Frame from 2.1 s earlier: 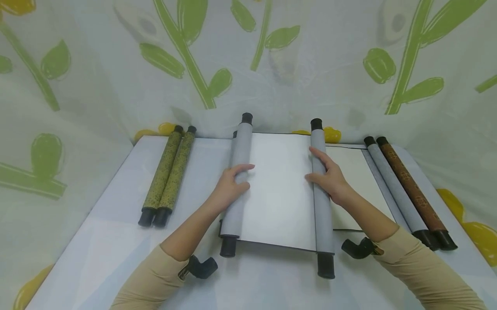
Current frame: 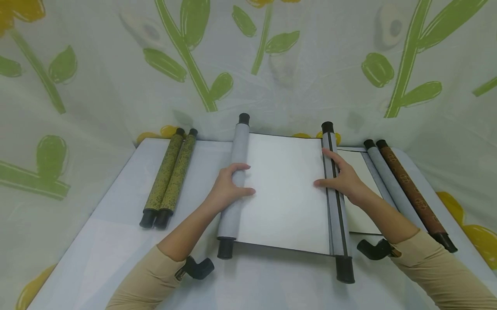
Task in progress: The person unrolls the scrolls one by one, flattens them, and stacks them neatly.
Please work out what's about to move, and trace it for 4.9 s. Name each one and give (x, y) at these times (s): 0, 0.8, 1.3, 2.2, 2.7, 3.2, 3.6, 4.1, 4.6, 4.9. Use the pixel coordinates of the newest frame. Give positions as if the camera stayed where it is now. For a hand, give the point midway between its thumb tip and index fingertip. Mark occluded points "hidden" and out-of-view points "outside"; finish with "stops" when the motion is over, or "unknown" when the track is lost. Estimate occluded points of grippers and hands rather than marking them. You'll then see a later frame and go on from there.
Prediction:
left hand: (249, 179) (239, 177) (245, 180) (242, 178) (236, 176) (240, 177) (235, 176) stops
right hand: (320, 165) (325, 164) (324, 165) (328, 165) (333, 163) (335, 163) unknown

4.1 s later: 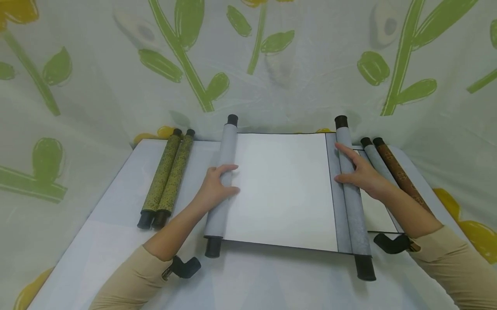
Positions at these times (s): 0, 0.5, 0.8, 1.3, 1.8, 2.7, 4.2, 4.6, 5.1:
left hand: (234, 177) (229, 177) (230, 177) (227, 178) (227, 177) (223, 180) (214, 176) (212, 178) (209, 175)

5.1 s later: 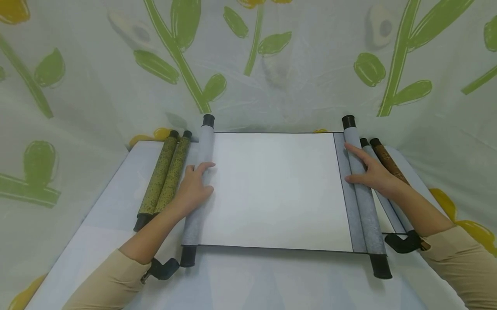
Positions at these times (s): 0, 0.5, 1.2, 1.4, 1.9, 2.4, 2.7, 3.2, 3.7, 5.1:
left hand: (207, 177) (204, 178) (207, 179) (204, 180) (210, 182) (200, 180) (202, 183) (197, 180) (197, 180) (193, 170)
right hand: (346, 161) (346, 161) (346, 162) (348, 161) (351, 161) (356, 161) (354, 160) (355, 161) (358, 161) (365, 154)

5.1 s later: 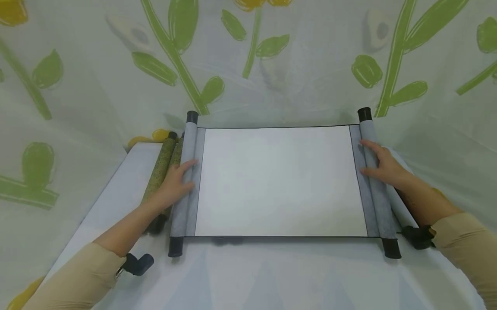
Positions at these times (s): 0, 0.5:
gray scroll with black ends: (281, 181) (291, 176)
left hand: (192, 171) (206, 167)

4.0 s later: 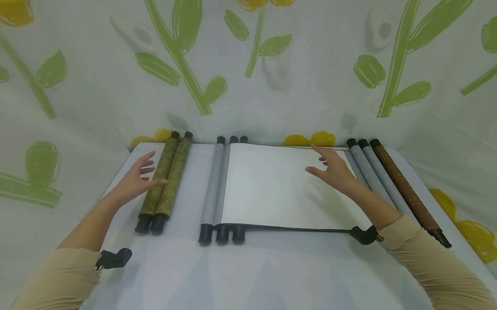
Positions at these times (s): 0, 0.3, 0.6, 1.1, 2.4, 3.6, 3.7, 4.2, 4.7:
green patterned scroll with black ends: (166, 180) (166, 180) (166, 180) (167, 180) (167, 181) (169, 182) (169, 182) (176, 179) (186, 177)
left hand: (156, 166) (158, 170) (163, 175) (168, 179) (169, 180) (169, 181) (170, 182) (174, 180) (183, 180)
right hand: (309, 158) (296, 159) (281, 159) (253, 167) (189, 166) (176, 173) (175, 173) (171, 168) (179, 165)

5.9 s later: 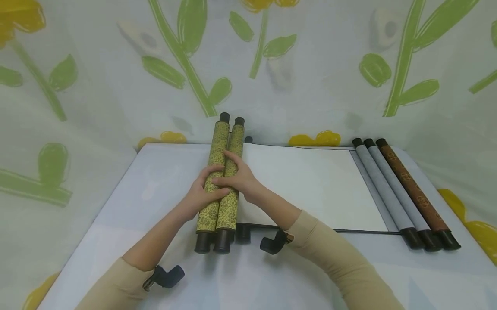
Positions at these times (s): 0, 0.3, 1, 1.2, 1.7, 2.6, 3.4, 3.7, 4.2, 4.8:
green patterned scroll with black ends: (222, 178) (234, 179) (260, 179) (264, 180) (270, 183) (274, 181) stops
left hand: (224, 178) (236, 179) (261, 176) (260, 179) (266, 181) (265, 179) (260, 177) (258, 180) (251, 178) (253, 180)
right hand: (217, 164) (228, 163) (258, 163) (266, 167) (273, 169) (282, 166) (290, 163) (292, 164) (299, 163) (298, 165)

